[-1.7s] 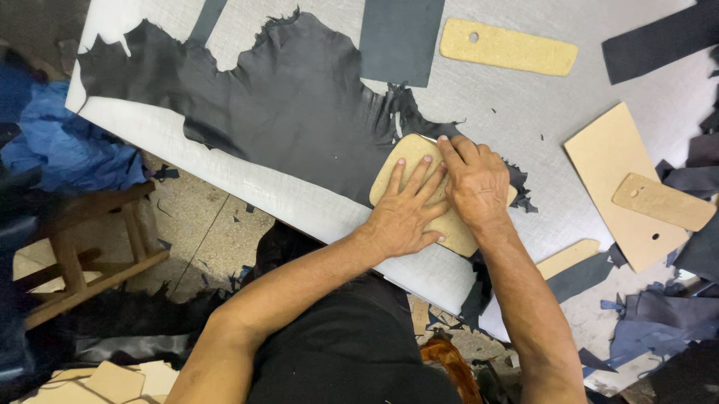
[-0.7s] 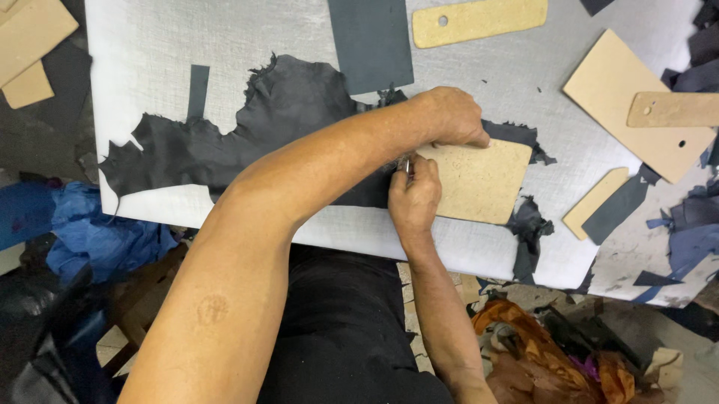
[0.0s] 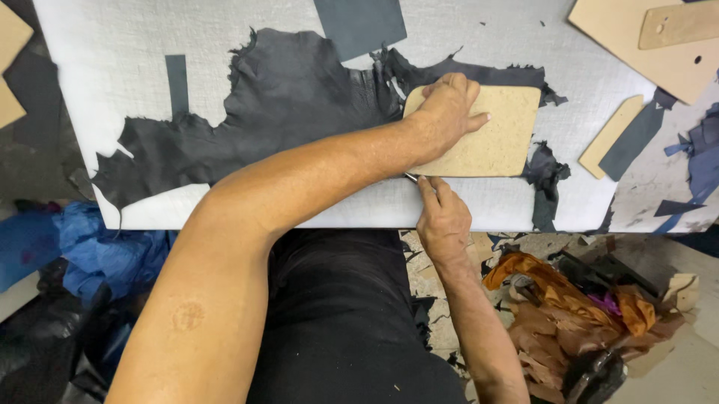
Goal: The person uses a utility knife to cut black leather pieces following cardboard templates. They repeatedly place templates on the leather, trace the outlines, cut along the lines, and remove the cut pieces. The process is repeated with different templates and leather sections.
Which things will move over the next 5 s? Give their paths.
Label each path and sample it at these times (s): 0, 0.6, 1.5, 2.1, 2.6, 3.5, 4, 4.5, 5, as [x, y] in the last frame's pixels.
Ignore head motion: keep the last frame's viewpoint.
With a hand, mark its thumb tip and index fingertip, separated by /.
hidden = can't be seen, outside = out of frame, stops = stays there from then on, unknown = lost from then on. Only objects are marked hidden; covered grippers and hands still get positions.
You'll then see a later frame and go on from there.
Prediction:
utility knife: [415, 178] [423, 179] [424, 83] [517, 41] [540, 151] [497, 204] [553, 200] [482, 252] [461, 343]
rounded rectangular cardboard template: [472, 131] [472, 131] [472, 131] [472, 131] [472, 131] [472, 131] [475, 136] [470, 208] [509, 321]
left hand: [429, 127]/[485, 110] [420, 120]/[473, 113] [472, 160]/[474, 113] [478, 170]/[480, 116] [484, 173]/[497, 120] [479, 172]/[496, 121] [413, 155]/[417, 95] [412, 193]/[437, 155] [394, 106]/[384, 86]
right hand: [432, 199]/[424, 179] [458, 196]/[442, 176] [454, 85]/[435, 74] [541, 70]/[525, 52] [537, 173]/[545, 147] [510, 224]/[505, 207] [566, 222]/[550, 206] [473, 252]/[485, 245] [477, 328]/[471, 326]

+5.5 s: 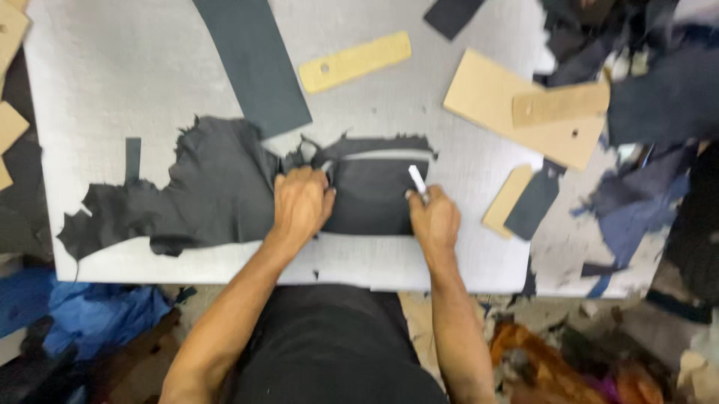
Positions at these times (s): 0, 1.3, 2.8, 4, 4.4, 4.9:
utility knife: [418, 182] [370, 143] [428, 188] [450, 182] [459, 168] [378, 252]
ragged black leather hide: [219, 185] [213, 186] [321, 205] [329, 193] stops
left hand: [334, 193]/[323, 188] [135, 223]/[108, 211] [222, 253]/[197, 255] [420, 262]/[423, 210] [262, 228]/[242, 183] [112, 117]/[88, 85]
right hand: [410, 201]/[424, 205] [372, 154]/[379, 142] [423, 186]/[430, 188] [441, 175]/[447, 176] [448, 166]/[453, 172] [369, 237]/[372, 239]

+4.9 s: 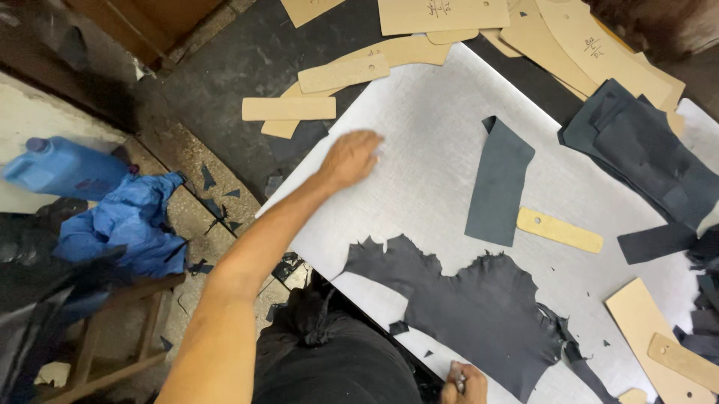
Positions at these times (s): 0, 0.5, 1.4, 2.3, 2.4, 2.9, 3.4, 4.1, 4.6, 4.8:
utility knife: [460, 379] [451, 394] outside [523, 394] [508, 362] outside [452, 383] [480, 357] [419, 317] [418, 316]
ragged black leather hide: [483, 320] [483, 320] [483, 320] [483, 320] [483, 320] [483, 320] [483, 320] [483, 320] [508, 311] [502, 304]
long curved cardboard template: [365, 64] [393, 65] [381, 138] stops
notched cardboard template with handwriting: [309, 8] [309, 8] [370, 110] [451, 336] [454, 325] [465, 323] [469, 324] [475, 320] [487, 320] [487, 320]
left hand: [380, 157]/[387, 133] [362, 106]/[363, 67] [351, 121]/[354, 109] [347, 271]/[351, 262] [369, 285]/[380, 269] [379, 282]/[389, 272] [377, 281]/[388, 274] [432, 283]/[434, 275] [452, 272]/[450, 267] [452, 270]/[450, 262]
right hand: [458, 360]/[461, 364] [446, 358]/[449, 360] [432, 400]/[433, 402] [502, 385]/[503, 376] [492, 362]/[497, 355] [472, 389]/[484, 377] [459, 386]/[471, 375] [479, 356]/[486, 354] [426, 309]/[436, 302] [425, 307]/[435, 301]

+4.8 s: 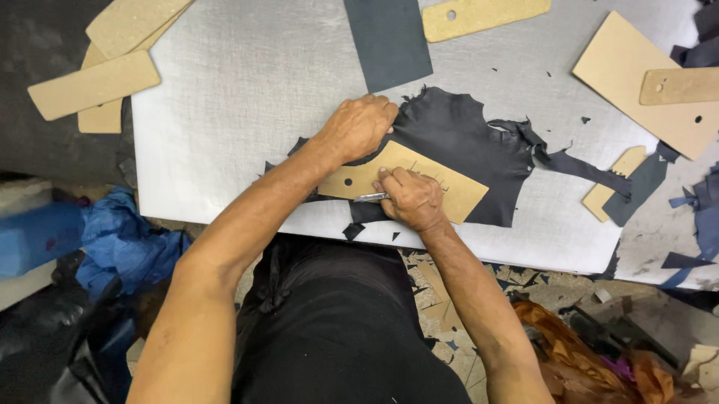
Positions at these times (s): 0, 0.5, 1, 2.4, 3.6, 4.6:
utility knife: [372, 198] [375, 194] [374, 190] [456, 229] [425, 172] [409, 115]
left hand: [388, 127]/[382, 120] [369, 155]/[363, 153] [387, 151]/[376, 141] [322, 198]/[324, 181] [392, 262]/[385, 209] [399, 233]/[389, 196]
right hand: [375, 184]/[382, 172] [376, 183]/[382, 174] [382, 185]/[389, 181] [459, 227]/[466, 213] [439, 194]/[435, 173] [432, 113]/[411, 108]

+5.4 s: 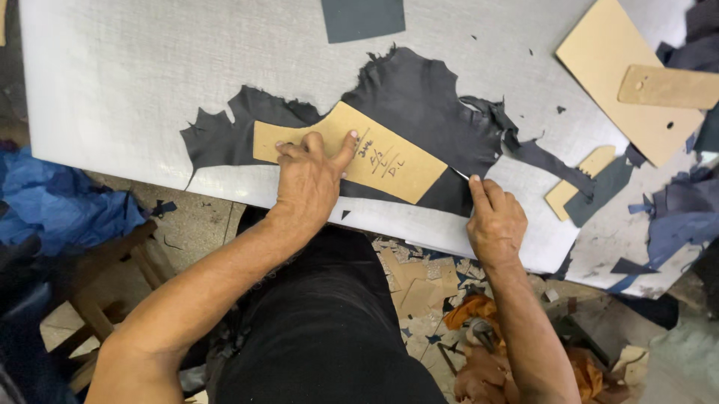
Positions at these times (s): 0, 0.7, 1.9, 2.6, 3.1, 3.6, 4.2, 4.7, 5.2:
utility knife: [462, 175] [439, 192] [293, 185] [442, 222] [423, 178] [492, 200] outside [361, 240] [468, 203]
ragged black leather hide: [416, 112] [416, 112] [416, 112] [416, 112] [416, 112] [416, 112] [416, 112] [416, 112] [438, 117]
notched cardboard template with handwriting: [359, 151] [359, 151] [359, 151] [359, 151] outside outside stops
notched black leather piece: hidden hidden hidden hidden [342, 149] [416, 195] outside stops
jagged black leather offcut: hidden hidden hidden hidden [223, 131] [223, 131] [223, 131] [344, 211] hidden
left hand: [332, 171]/[348, 134] [401, 193]/[434, 167] [342, 159]/[375, 154] [301, 148]/[355, 156] [150, 40]/[189, 34] [351, 192]/[367, 177] [153, 9]/outside [118, 20]/outside [368, 103]/[350, 95]
right hand: [485, 200]/[476, 177] [426, 211]/[435, 196] [305, 208]/[295, 185] [464, 237]/[454, 221] [412, 180]/[437, 176] [461, 185]/[471, 179] outside [370, 248]/[374, 246] [459, 197]/[465, 211]

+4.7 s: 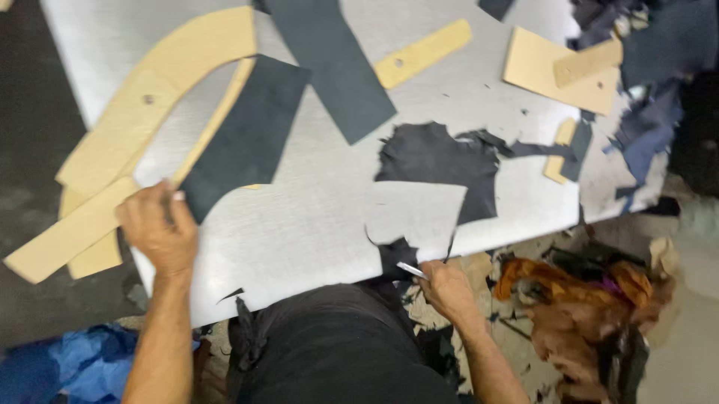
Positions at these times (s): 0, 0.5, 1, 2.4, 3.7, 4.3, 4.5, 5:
utility knife: [412, 270] [480, 202] [474, 178] [428, 207] [501, 206] [594, 100] [594, 88] [581, 106]
ragged black leather hide: [444, 163] [443, 159] [453, 178] [433, 178] stops
large rectangular cardboard template: [556, 71] [556, 71] [556, 71] [556, 71] [556, 71] [556, 71] [531, 68] [498, 31]
left hand: [174, 199]/[167, 187] [377, 168]/[361, 169] [385, 199]/[373, 190] [380, 198]/[361, 157] [377, 192]/[370, 163] [358, 192]/[351, 163] [356, 189]/[348, 160] [355, 187]/[346, 160]
right hand: [424, 273]/[426, 271] [472, 201]/[480, 209] [470, 182]/[477, 178] [442, 204]/[439, 187] [498, 201]/[504, 198] [585, 100]/[612, 96] [571, 90]/[598, 89] [569, 115]/[574, 108]

